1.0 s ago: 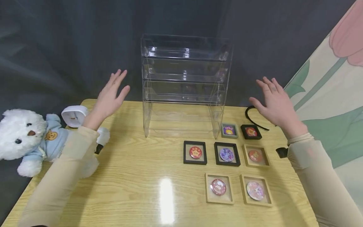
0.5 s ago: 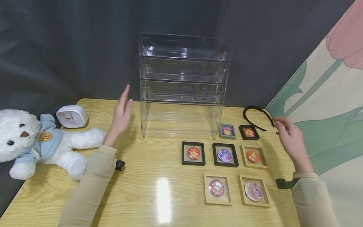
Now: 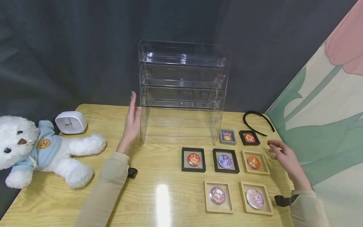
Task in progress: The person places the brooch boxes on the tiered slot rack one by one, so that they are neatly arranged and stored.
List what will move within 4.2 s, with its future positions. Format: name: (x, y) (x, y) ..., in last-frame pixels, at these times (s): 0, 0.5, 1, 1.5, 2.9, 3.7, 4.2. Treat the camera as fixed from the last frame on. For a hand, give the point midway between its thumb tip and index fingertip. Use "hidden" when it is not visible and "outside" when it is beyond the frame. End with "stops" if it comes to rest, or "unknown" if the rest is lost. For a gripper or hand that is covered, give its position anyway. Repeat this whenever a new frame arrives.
wooden brooch box with orange thumbs-up badge: (255, 163) (255, 163) (255, 163) (255, 163) (261, 160) (258, 147) (253, 141)
right hand: (273, 143) (269, 154) (266, 160) (267, 163) (276, 153) (275, 140) (271, 134)

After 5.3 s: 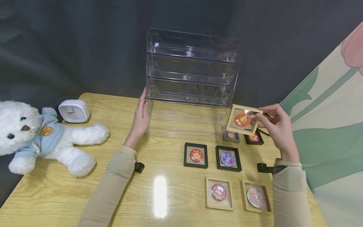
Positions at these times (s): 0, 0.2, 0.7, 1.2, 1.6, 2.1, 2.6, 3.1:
wooden brooch box with orange thumbs-up badge: (243, 120) (241, 118) (236, 111) (230, 103) (227, 100) (221, 95) (213, 87) (203, 73)
right hand: (262, 113) (260, 111) (256, 103) (249, 95) (246, 92) (239, 86) (231, 78) (220, 63)

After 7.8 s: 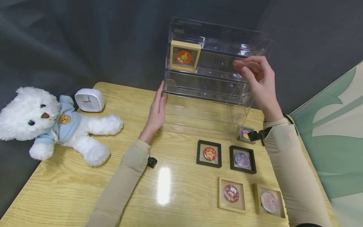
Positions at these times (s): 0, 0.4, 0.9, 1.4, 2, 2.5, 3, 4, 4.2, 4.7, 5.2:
black brooch box with purple badge: (243, 160) (243, 160) (243, 160) (243, 160) (243, 160) (243, 160) (242, 160) (244, 158) (244, 158) (245, 157) (245, 150)
right hand: (246, 65) (268, 89) (272, 121) (259, 141) (254, 149) (253, 155) (253, 160) (255, 159) (255, 158) (258, 155) (259, 147)

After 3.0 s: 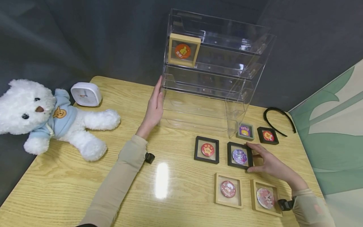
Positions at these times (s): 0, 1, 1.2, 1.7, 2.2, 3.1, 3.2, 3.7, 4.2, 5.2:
black brooch box with purple badge: (240, 156) (242, 155) (242, 155) (243, 154) (243, 147) (240, 137) (240, 135) (238, 129) (236, 125) (230, 99)
right hand: (251, 157) (253, 156) (253, 154) (256, 151) (257, 144) (257, 133) (256, 131) (255, 126) (254, 121) (248, 94)

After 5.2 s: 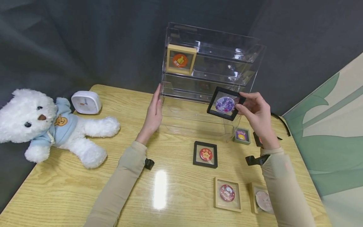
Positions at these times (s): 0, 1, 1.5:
black brooch box with purple badge: (225, 104) (223, 75) (222, 56)
right hand: (243, 99) (241, 69) (240, 51)

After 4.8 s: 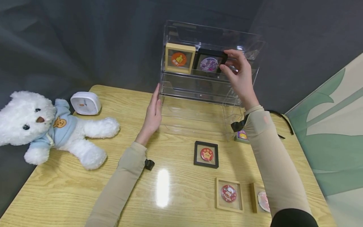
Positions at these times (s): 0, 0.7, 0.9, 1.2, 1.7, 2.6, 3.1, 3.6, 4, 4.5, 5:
right hand: (227, 58) (240, 72) (242, 82) (243, 100) (235, 120) (227, 139) (222, 148) (220, 156) (219, 155) (219, 153) (220, 152)

